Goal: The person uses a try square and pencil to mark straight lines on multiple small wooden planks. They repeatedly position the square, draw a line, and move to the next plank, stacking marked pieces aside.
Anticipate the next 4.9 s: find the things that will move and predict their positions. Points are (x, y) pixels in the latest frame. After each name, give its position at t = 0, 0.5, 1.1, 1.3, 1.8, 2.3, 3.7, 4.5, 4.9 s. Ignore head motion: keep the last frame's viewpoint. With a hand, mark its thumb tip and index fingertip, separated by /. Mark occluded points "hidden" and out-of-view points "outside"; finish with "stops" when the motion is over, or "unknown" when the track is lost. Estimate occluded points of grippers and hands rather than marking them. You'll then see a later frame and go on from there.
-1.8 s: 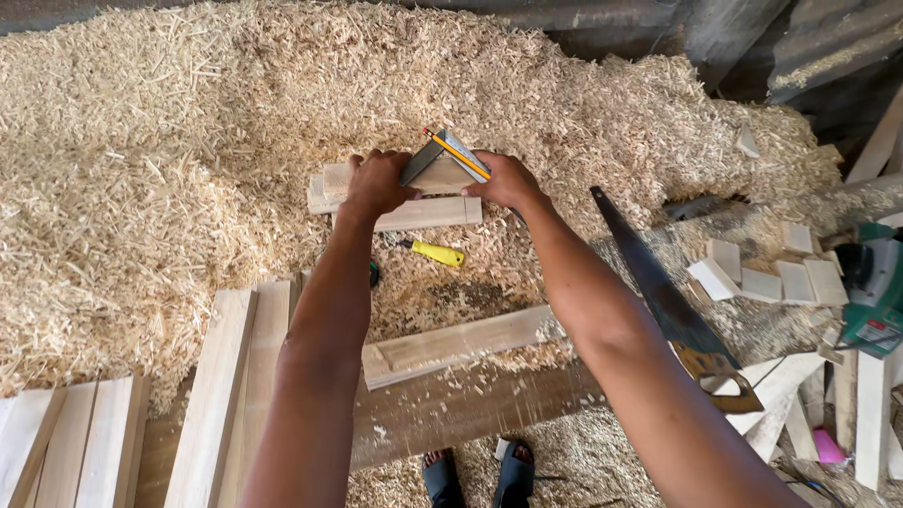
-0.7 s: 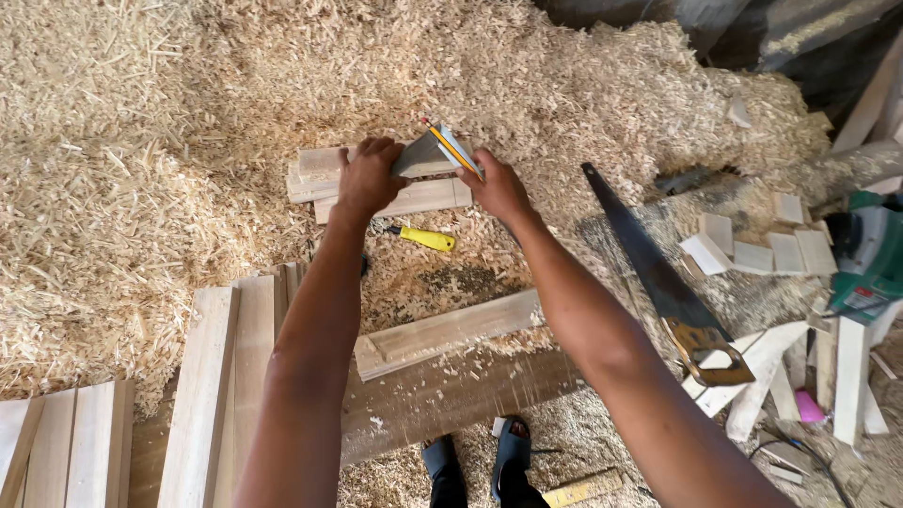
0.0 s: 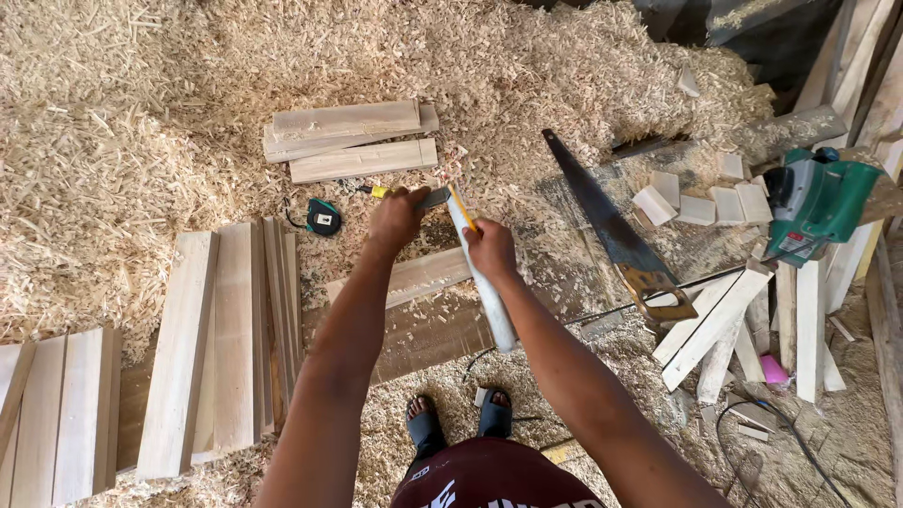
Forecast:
metal try square: (464, 230) (464, 268) (464, 279) (466, 283) (466, 283) (466, 284) (466, 285) (466, 283) (474, 245)
yellow pencil: (463, 210) (458, 243) (457, 248) (468, 224) (511, 240) (500, 254) (500, 253) (465, 262) (472, 251)
left hand: (427, 208)/(429, 191) (425, 240)/(439, 222) (456, 256)/(431, 229) (457, 257)/(431, 229) (457, 258)/(430, 229) (456, 258)/(430, 230) (458, 258)/(433, 229) (457, 259)/(433, 231) (455, 279)/(424, 225)
right hand: (464, 229)/(471, 233) (463, 266)/(472, 267) (462, 270)/(469, 270) (472, 247)/(476, 254) (472, 235)/(483, 244) (475, 245)/(472, 241) (475, 248)/(473, 240) (467, 274)/(478, 273) (481, 282)/(490, 253)

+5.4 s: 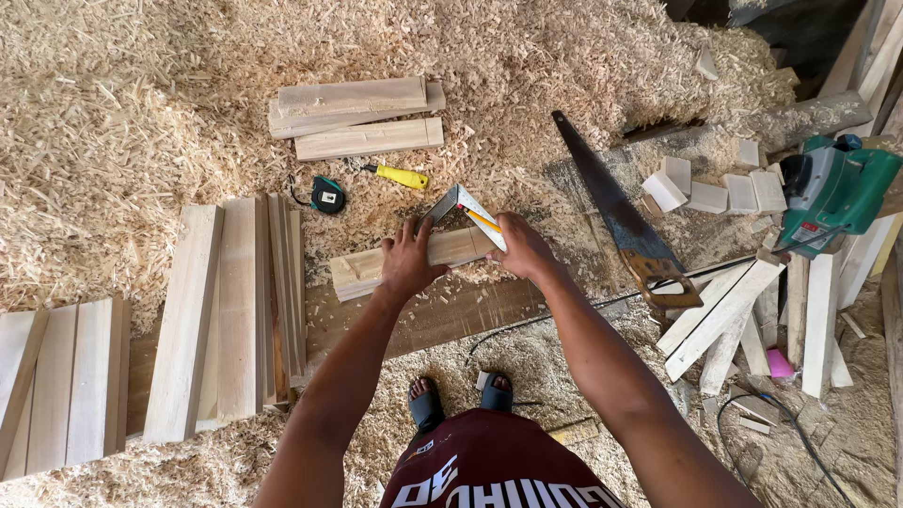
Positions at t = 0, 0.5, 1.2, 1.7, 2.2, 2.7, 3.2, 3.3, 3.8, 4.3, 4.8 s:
metal try square: (478, 213) (470, 131) (417, 64) (422, 73) (453, 132) (471, 237) (466, 262) (466, 261) (470, 273) stops
yellow pencil: (481, 220) (476, 145) (418, 70) (423, 77) (455, 138) (477, 225) (474, 245) (476, 246) (512, 237) (496, 255) (493, 258)
pale wooden plank: (423, 254) (393, 178) (345, 98) (344, 100) (344, 89) stops
left hand: (451, 276)/(428, 215) (430, 204)/(419, 136) (376, 132)/(367, 65) (383, 126)/(369, 68) (409, 121)/(403, 89) (436, 210)/(454, 192) (459, 247)/(450, 219) stops
right hand: (489, 256)/(501, 221) (478, 187)/(494, 147) (422, 115)/(437, 79) (424, 121)/(441, 76) (450, 170)/(469, 147) (477, 246)/(487, 237) (470, 269)/(479, 259) (473, 266)/(482, 262) (495, 232)/(497, 244) (479, 244)/(480, 238) (477, 246)/(477, 240)

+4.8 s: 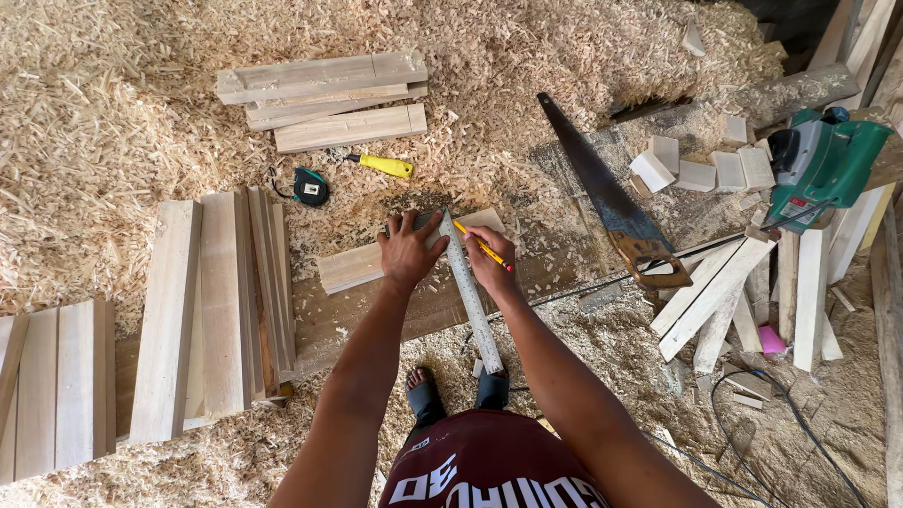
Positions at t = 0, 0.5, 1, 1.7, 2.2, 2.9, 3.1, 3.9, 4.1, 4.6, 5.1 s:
metal try square: (460, 262) (459, 264) (459, 262) (459, 259) (454, 211) (444, 201) (426, 140) (367, 63) (370, 71) (388, 74) (457, 188)
yellow pencil: (483, 246) (494, 267) (482, 241) (467, 242) (465, 213) (457, 219) (440, 163) (378, 80) (379, 86) (401, 97) (461, 208)
pale wooden plank: (409, 250) (409, 250) (409, 250) (409, 250) (409, 249) (400, 223) (369, 157) (306, 68) (312, 76) (308, 69) (308, 69)
left hand: (448, 242)/(439, 213) (449, 243)/(439, 214) (449, 243)/(439, 214) (449, 242)/(439, 215) (432, 267)/(408, 200) (421, 241)/(415, 189) (397, 183)/(394, 130) (338, 102)/(337, 56) (339, 107)/(341, 63) (350, 88)/(349, 46) (414, 168)/(436, 154)
right hand: (466, 235)/(466, 229) (479, 255)/(480, 254) (462, 231)/(462, 226) (460, 257)/(476, 256) (468, 243)/(481, 222) (470, 227)/(467, 203) (451, 174)/(453, 147) (392, 97)/(398, 71) (394, 103)/(400, 78) (409, 114)/(424, 94) (461, 218)/(472, 197)

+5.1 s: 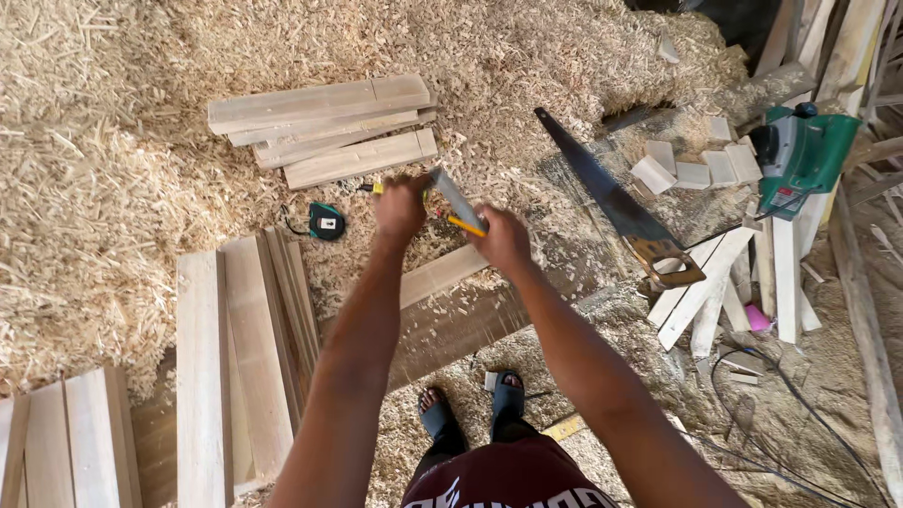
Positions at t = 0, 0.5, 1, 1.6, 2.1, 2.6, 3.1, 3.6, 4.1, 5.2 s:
metal try square: (461, 206) (463, 270) (467, 281) (469, 282) (469, 284) (470, 283) (467, 281) (468, 237) (463, 231) (379, 76)
yellow pencil: (467, 226) (456, 283) (472, 273) (496, 246) (499, 272) (487, 256) (475, 248) (475, 236) (470, 237) (388, 97)
narrow pale wooden plank: (426, 281) (426, 281) (426, 281) (426, 281) (426, 281) (426, 281) (426, 281) (429, 277) (426, 276) (312, 104)
left hand: (416, 190)/(437, 175) (452, 257)/(438, 223) (457, 264)/(439, 235) (457, 269)/(443, 238) (460, 270)/(443, 241) (458, 271)/(444, 241) (458, 267)/(442, 238) (447, 283)/(416, 243) (448, 286)/(432, 251) (353, 127)/(347, 91)
right hand: (468, 235)/(477, 214) (464, 290)/(467, 270) (469, 278)/(478, 279) (479, 235)/(473, 241) (480, 266)/(482, 269) (471, 254)/(468, 245) (475, 264)/(483, 269) (476, 268)/(486, 244) (492, 267)/(484, 234) (408, 116)/(409, 86)

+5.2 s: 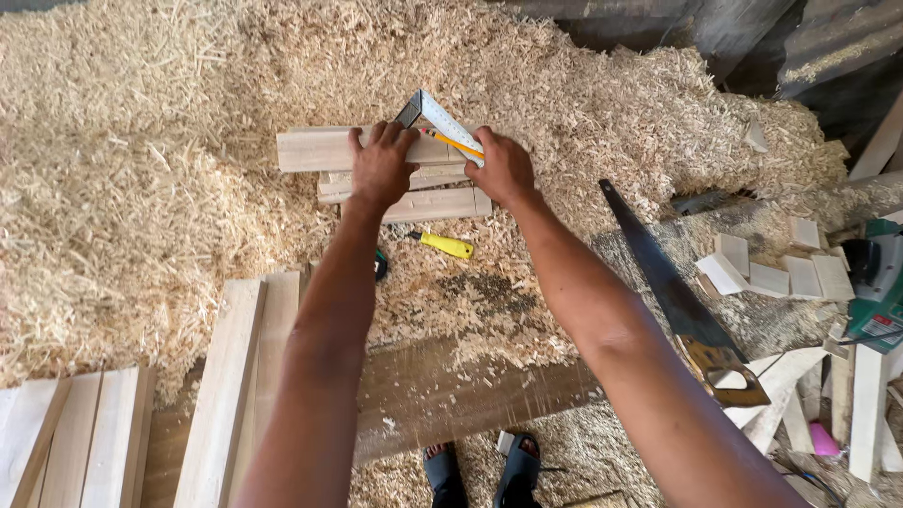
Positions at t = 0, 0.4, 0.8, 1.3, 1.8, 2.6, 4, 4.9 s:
metal try square: (449, 124) (473, 107) (449, 150) (377, 211) (373, 270) (367, 286) (384, 275) (412, 275)
yellow pencil: (454, 144) (485, 117) (464, 154) (392, 207) (386, 262) (379, 299) (413, 285) (449, 280)
narrow pale wooden plank: (381, 147) (383, 150) (400, 158) stops
long whitish wooden plank: (220, 395) (220, 395) (220, 395) (220, 395) (217, 396) (241, 387) stops
bundle of pale wooden planks: (274, 367) (274, 367) (274, 367) (274, 367) (285, 365) (315, 354) (421, 336) (459, 326)
left hand: (415, 168)/(416, 134) (398, 157)/(406, 136) (397, 187)/(384, 151) (311, 263)/(280, 235) (316, 332)/(229, 281) (325, 313)/(241, 286) (407, 302)/(386, 306) (456, 305)/(442, 314)
right hand: (470, 165)/(476, 136) (479, 156)/(497, 131) (454, 194)/(470, 169) (389, 247)/(404, 224) (382, 299)/(393, 275) (357, 326)/(378, 325) (418, 303)/(414, 291) (464, 305)/(455, 299)

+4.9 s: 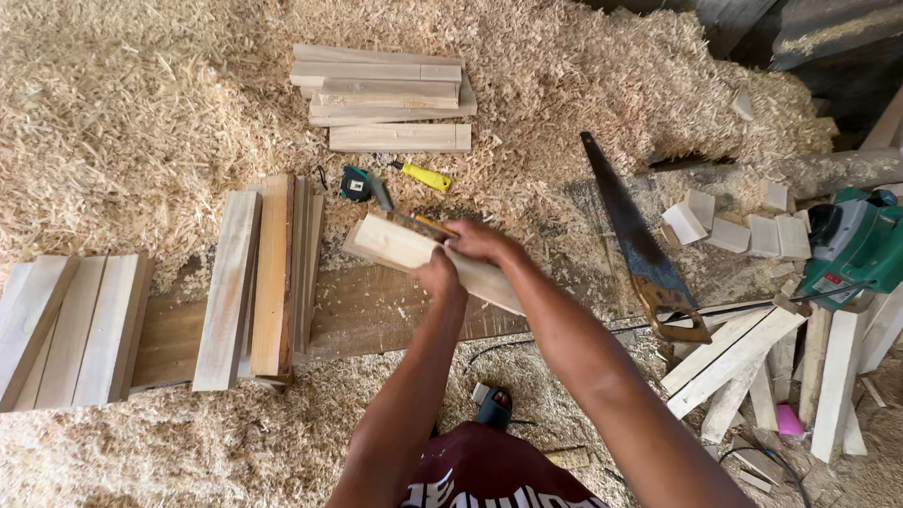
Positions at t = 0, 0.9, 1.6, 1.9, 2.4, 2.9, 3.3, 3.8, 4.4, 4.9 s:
metal try square: (399, 216) (400, 208) (450, 159) (498, 189) (495, 245) (496, 254) stops
yellow pencil: (435, 224) (430, 213) (469, 177) (510, 185) (507, 233) (512, 241) (558, 227) (529, 238) (526, 240) (527, 256)
bundle of pale wooden planks: (437, 264) (448, 247) (444, 237) stops
left hand: (439, 247)/(426, 257) (443, 230)/(444, 240) (433, 235)/(395, 233) (447, 196)/(414, 155) (484, 253)/(486, 200) (482, 251)/(486, 220) stops
right hand: (446, 248)/(439, 244) (431, 232)/(432, 227) (468, 200)/(484, 184) (503, 199)/(510, 202) (496, 246)/(496, 261) (503, 257)/(498, 265) (547, 222)/(536, 238) (518, 230)/(517, 223) (518, 229)/(513, 226) (519, 245)/(514, 239)

